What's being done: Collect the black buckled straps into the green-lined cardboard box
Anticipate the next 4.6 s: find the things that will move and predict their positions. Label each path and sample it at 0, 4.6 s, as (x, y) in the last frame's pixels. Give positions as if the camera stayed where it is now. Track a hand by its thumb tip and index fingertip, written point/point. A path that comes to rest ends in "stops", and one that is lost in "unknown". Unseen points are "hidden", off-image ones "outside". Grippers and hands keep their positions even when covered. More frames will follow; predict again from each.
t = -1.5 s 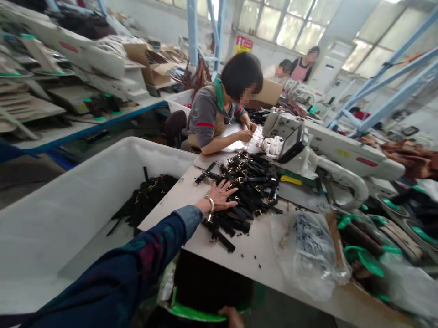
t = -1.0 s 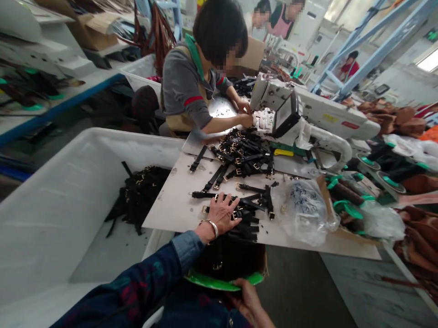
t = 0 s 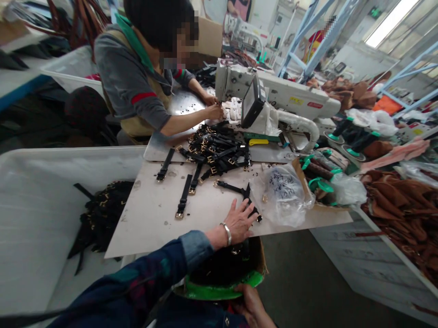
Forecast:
bunch of black buckled straps: (216, 159) (228, 228)
left hand: (251, 235)/(254, 219) (222, 247)/(225, 226)

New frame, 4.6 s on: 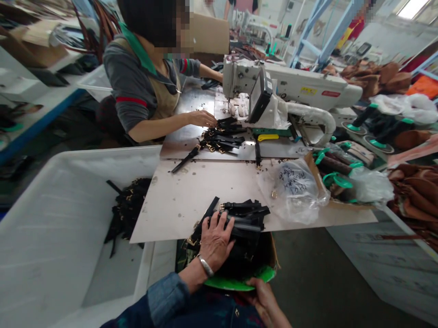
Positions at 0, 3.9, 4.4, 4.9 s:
bunch of black buckled straps: (220, 137) (213, 230) hidden hidden
black buckled strap: (185, 160) (185, 160) (185, 160) (202, 243)
left hand: (231, 239)/(233, 220) (244, 240)/(243, 217) (201, 233)/(210, 220) (202, 251)/(206, 243)
right hand: (249, 281)/(250, 275) (239, 281)/(238, 284) (238, 286)/(239, 286) (239, 291)/(240, 288)

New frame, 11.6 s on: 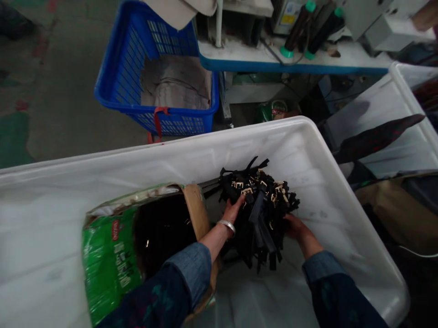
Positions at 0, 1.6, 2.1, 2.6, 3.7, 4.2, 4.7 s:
green-lined cardboard box: (151, 251) (152, 265) (154, 257) (155, 251) (150, 267) (152, 256) (152, 245)
bunch of black buckled straps: hidden (232, 199) (236, 192) (237, 194) (136, 269) (153, 247) (153, 247)
handful of black buckled straps: hidden hidden hidden hidden (233, 211) (233, 211) (230, 202)
left hand: (241, 195)/(240, 194) (138, 264)/(138, 246) unknown
right hand: (278, 216)/(273, 213) (214, 225)/(211, 217) (230, 204)/(254, 195) (238, 208)/(250, 202) (103, 312)/(149, 252) (230, 197)/(228, 184) (223, 209)/(226, 187)

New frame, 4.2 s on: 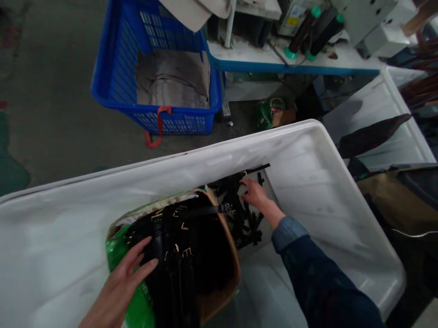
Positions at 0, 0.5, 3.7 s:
green-lined cardboard box: (174, 260) (174, 248) (172, 265)
handful of black buckled straps: (241, 208) (237, 201) (163, 266)
left hand: (154, 253)/(147, 238) (159, 255)/(155, 243) (152, 247)/(155, 236)
right hand: (241, 197)/(237, 184) (230, 208)/(232, 187) (251, 213)/(257, 206)

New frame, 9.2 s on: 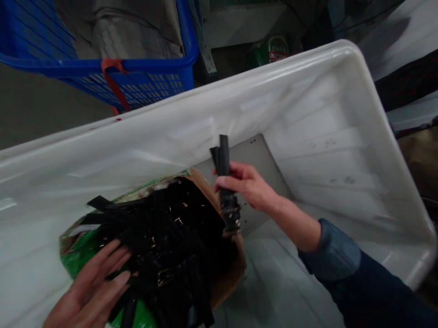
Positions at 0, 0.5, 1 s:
few black buckled straps: (226, 187) (186, 257) (186, 257)
black buckled strap: hidden (233, 212) (259, 188)
right hand: (219, 182)/(216, 180) (228, 211)/(232, 210) (266, 167)/(261, 177)

